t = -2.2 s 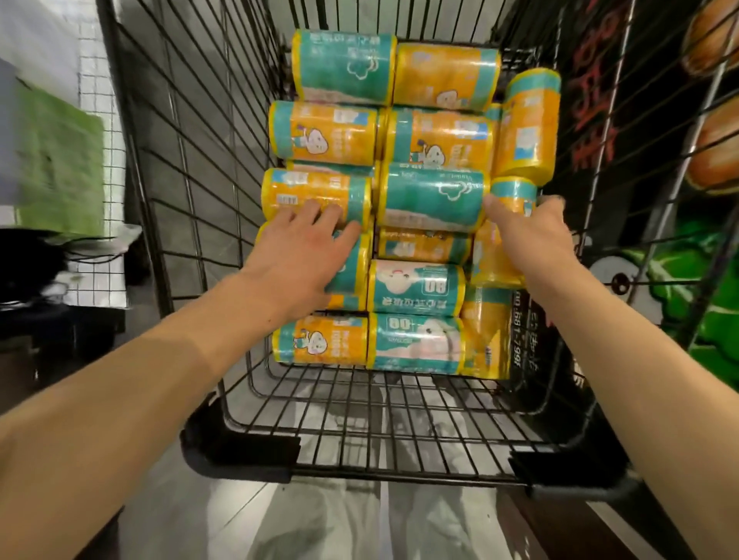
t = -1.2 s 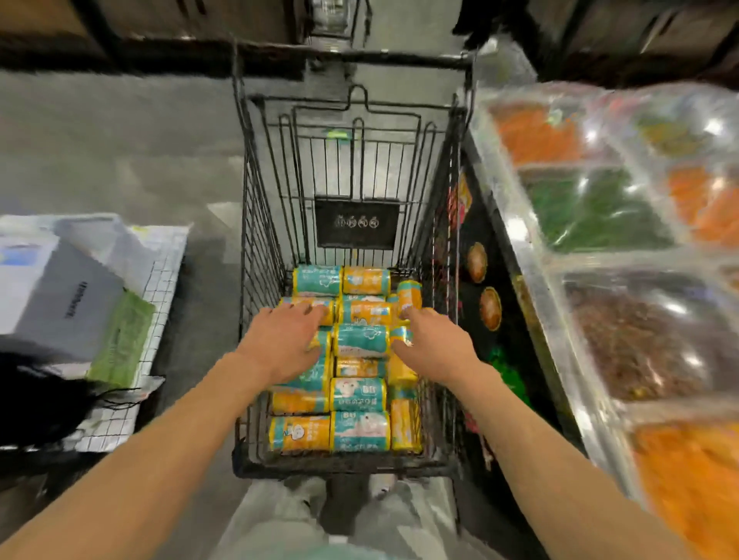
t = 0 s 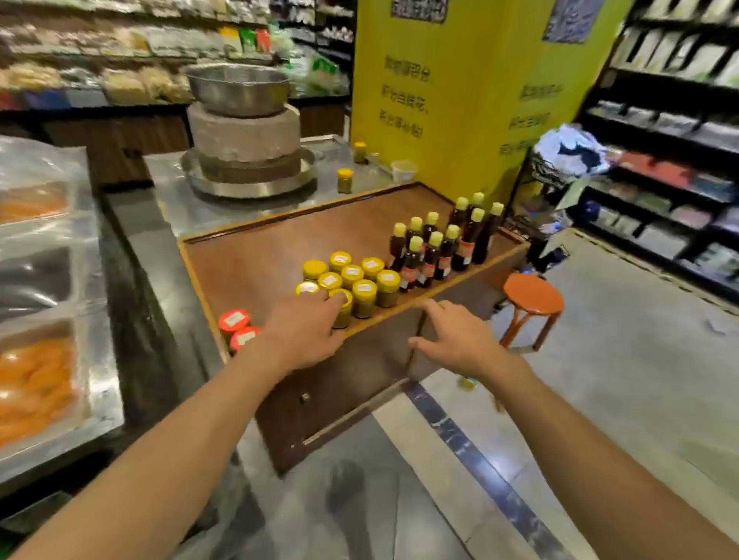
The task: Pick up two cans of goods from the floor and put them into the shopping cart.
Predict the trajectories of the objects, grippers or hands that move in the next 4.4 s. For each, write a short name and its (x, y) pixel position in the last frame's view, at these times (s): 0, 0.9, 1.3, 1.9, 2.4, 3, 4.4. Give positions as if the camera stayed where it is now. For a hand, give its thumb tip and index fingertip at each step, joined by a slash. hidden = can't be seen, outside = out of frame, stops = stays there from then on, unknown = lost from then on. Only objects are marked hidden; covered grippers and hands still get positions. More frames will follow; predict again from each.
left hand: (348, 327)/(340, 305) (559, 276)/(568, 263) (589, 264)/(597, 254) (608, 263)/(610, 256) (567, 334)/(568, 328) (526, 379)/(530, 372) (527, 387)/(527, 376)
right hand: (406, 337)/(416, 305) (611, 302)/(636, 294) (633, 284)/(654, 278) (656, 279)/(669, 274) (601, 340)/(611, 335) (544, 393)/(551, 385) (528, 410)/(538, 404)

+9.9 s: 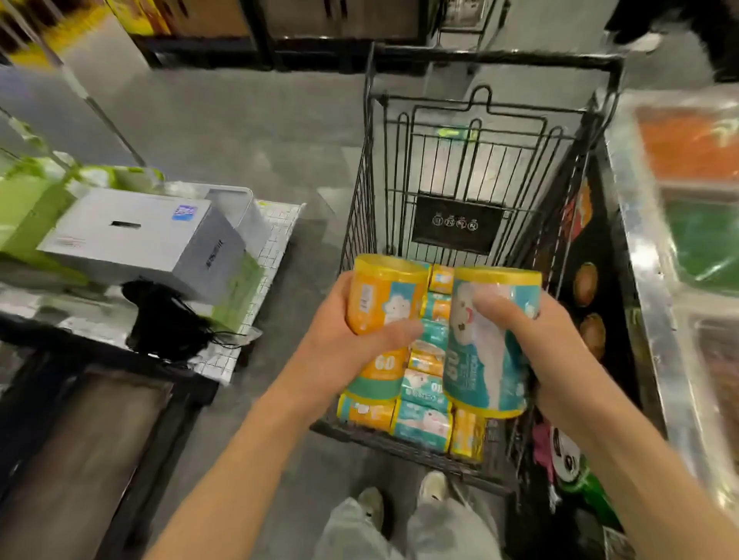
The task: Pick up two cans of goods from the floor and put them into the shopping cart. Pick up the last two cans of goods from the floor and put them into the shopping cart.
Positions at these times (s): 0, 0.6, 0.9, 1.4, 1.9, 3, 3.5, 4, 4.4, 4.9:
orange can with teal band: (382, 328) (384, 340) (373, 375) (373, 392) (367, 395) (362, 399) (362, 399) hidden hidden hidden
teal can with yellow ends: (490, 341) (436, 349) (424, 355) (430, 363) (428, 364) (427, 371) (427, 371) hidden hidden hidden
left hand: (421, 336)/(390, 292) (401, 365)/(386, 327) (373, 400)/(387, 358) (371, 405)/(392, 371) (361, 407)/(380, 375) (465, 294)/(475, 227) (707, 499)/outside unknown
right hand: (470, 299)/(462, 286) (412, 339)/(431, 324) (405, 371)/(425, 348) (412, 382)/(422, 346) (411, 383)/(422, 345) (521, 318)/(563, 246) outside unknown

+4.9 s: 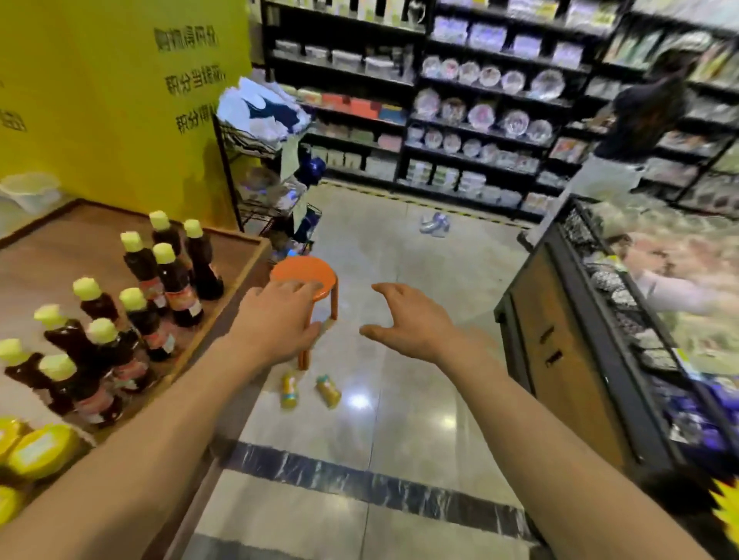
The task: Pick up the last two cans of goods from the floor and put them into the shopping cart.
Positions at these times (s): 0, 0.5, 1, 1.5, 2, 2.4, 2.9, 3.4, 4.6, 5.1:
orange can with teal band: (289, 389) (289, 389) (289, 389) (289, 389) (289, 389) (290, 388) (292, 387) (297, 366) (222, 146) (108, 383)
orange can with teal band: (328, 390) (328, 390) (328, 390) (328, 390) (328, 390) (329, 389) (330, 384) (336, 366) (284, 129) (192, 247)
left hand: (321, 319)/(318, 277) (307, 262)/(303, 237) (310, 255)/(300, 242) (309, 340)/(302, 331) (304, 372)/(295, 365) (298, 383)/(286, 377) (302, 385)/(287, 381) (307, 362)/(293, 356) (239, 134)/(204, 118) (146, 302)/(34, 355)
right hand: (361, 326)/(376, 280) (340, 258)/(352, 235) (338, 268)/(343, 255) (325, 347)/(332, 336) (322, 379)/(334, 372) (317, 390)/(330, 381) (321, 382)/(332, 376) (325, 362)/(337, 358) (263, 127)/(256, 125) (173, 258)/(106, 263)

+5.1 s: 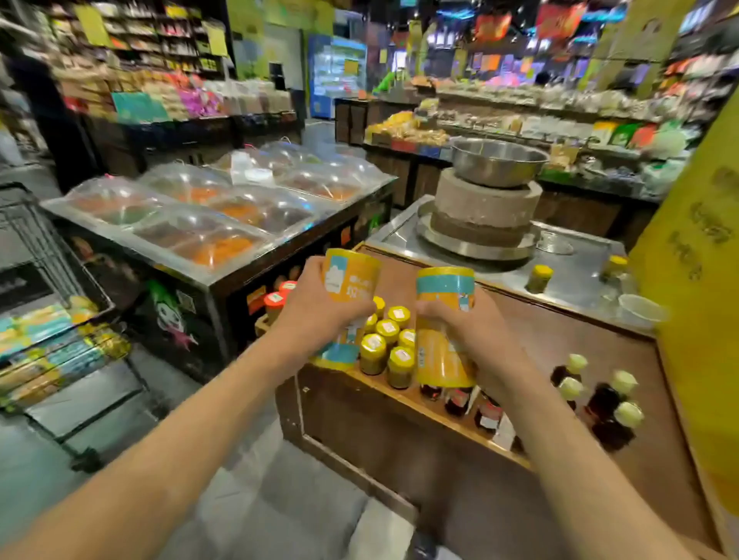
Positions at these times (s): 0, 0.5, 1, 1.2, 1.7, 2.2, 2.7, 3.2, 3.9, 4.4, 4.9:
orange can with teal band: (344, 308) (10, 303) outside outside outside outside outside (42, 320) (65, 341) (66, 336) (71, 347)
orange can with teal band: (445, 327) (117, 297) outside outside outside outside (28, 252) (69, 292) (91, 318) (87, 312) (92, 318)
left hand: (379, 303)/(346, 272) (31, 288)/outside outside outside outside outside outside (48, 325)/(43, 310) (65, 347)/(71, 329) (75, 341)/(74, 322) (70, 357)/(76, 334)
right hand: (411, 306)/(427, 293) (79, 290)/(120, 272) outside outside outside outside (16, 264)/(36, 258) (61, 307)/(81, 297) (89, 329)/(111, 317) (83, 325)/(102, 317) (90, 329)/(109, 319)

